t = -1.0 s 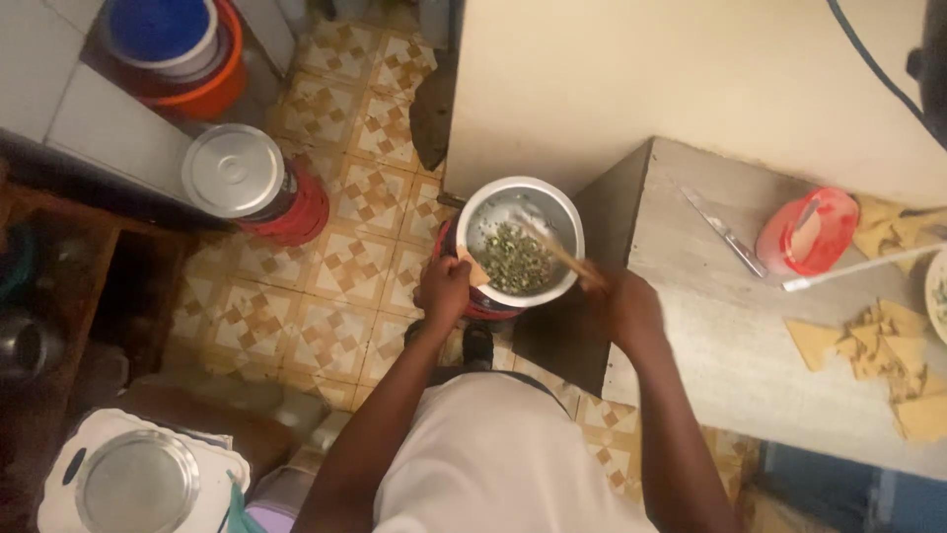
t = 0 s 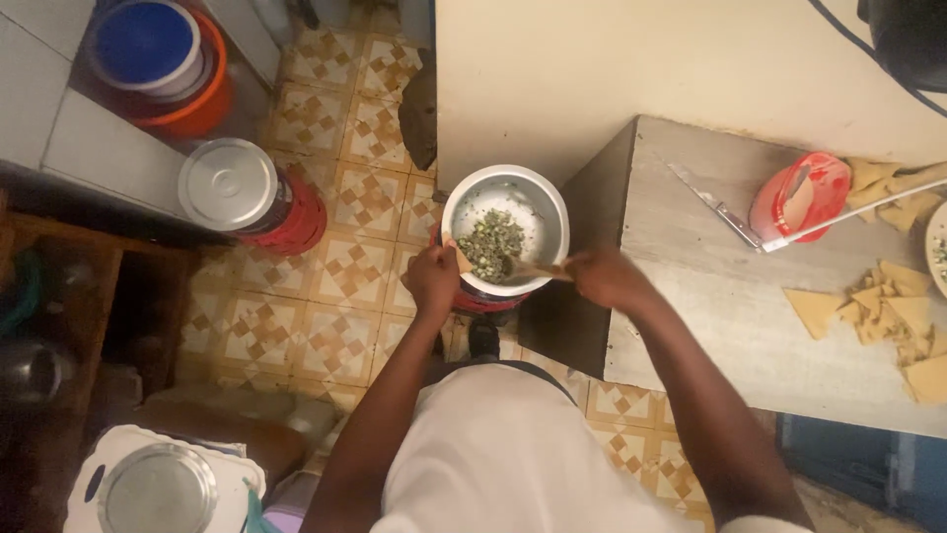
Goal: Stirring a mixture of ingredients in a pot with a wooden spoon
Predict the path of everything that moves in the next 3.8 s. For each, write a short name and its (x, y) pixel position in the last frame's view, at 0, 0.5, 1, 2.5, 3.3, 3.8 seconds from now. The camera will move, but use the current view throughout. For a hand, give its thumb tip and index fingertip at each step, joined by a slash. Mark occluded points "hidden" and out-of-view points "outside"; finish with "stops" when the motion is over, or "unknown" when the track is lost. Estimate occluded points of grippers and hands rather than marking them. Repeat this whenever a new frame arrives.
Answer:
wooden spoon: (542, 269) (544, 287) (525, 274) (519, 261) (523, 269) (552, 258)
left hand: (449, 245)/(449, 266) (452, 244)/(452, 265) (456, 260)/(459, 279) (466, 263)/(441, 259) stops
right hand: (567, 262)/(568, 274) (579, 293)/(571, 311) (553, 282)/(551, 304) (530, 293)/(558, 314) (545, 306)/(548, 298) (569, 292)/(582, 294)

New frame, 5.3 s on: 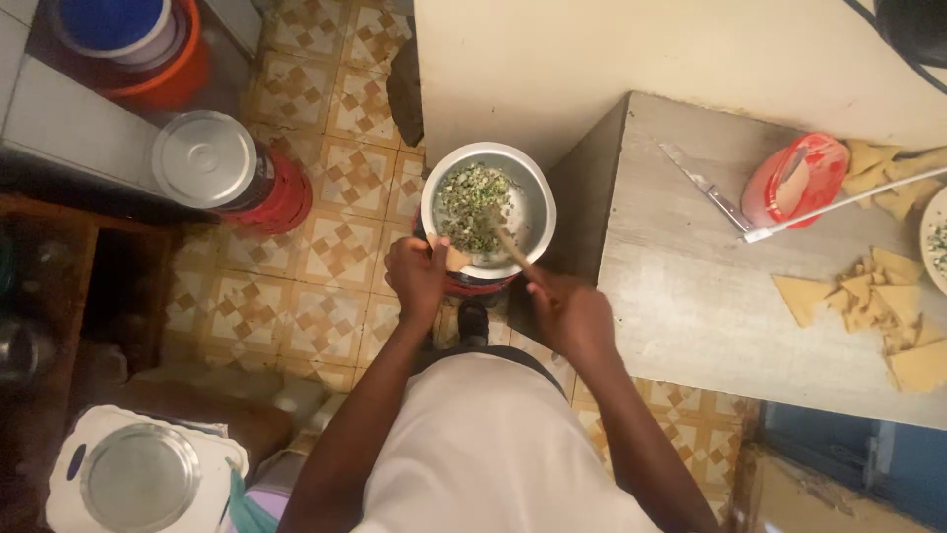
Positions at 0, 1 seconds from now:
right hand: (520, 287)/(532, 284) (535, 272)/(524, 258)

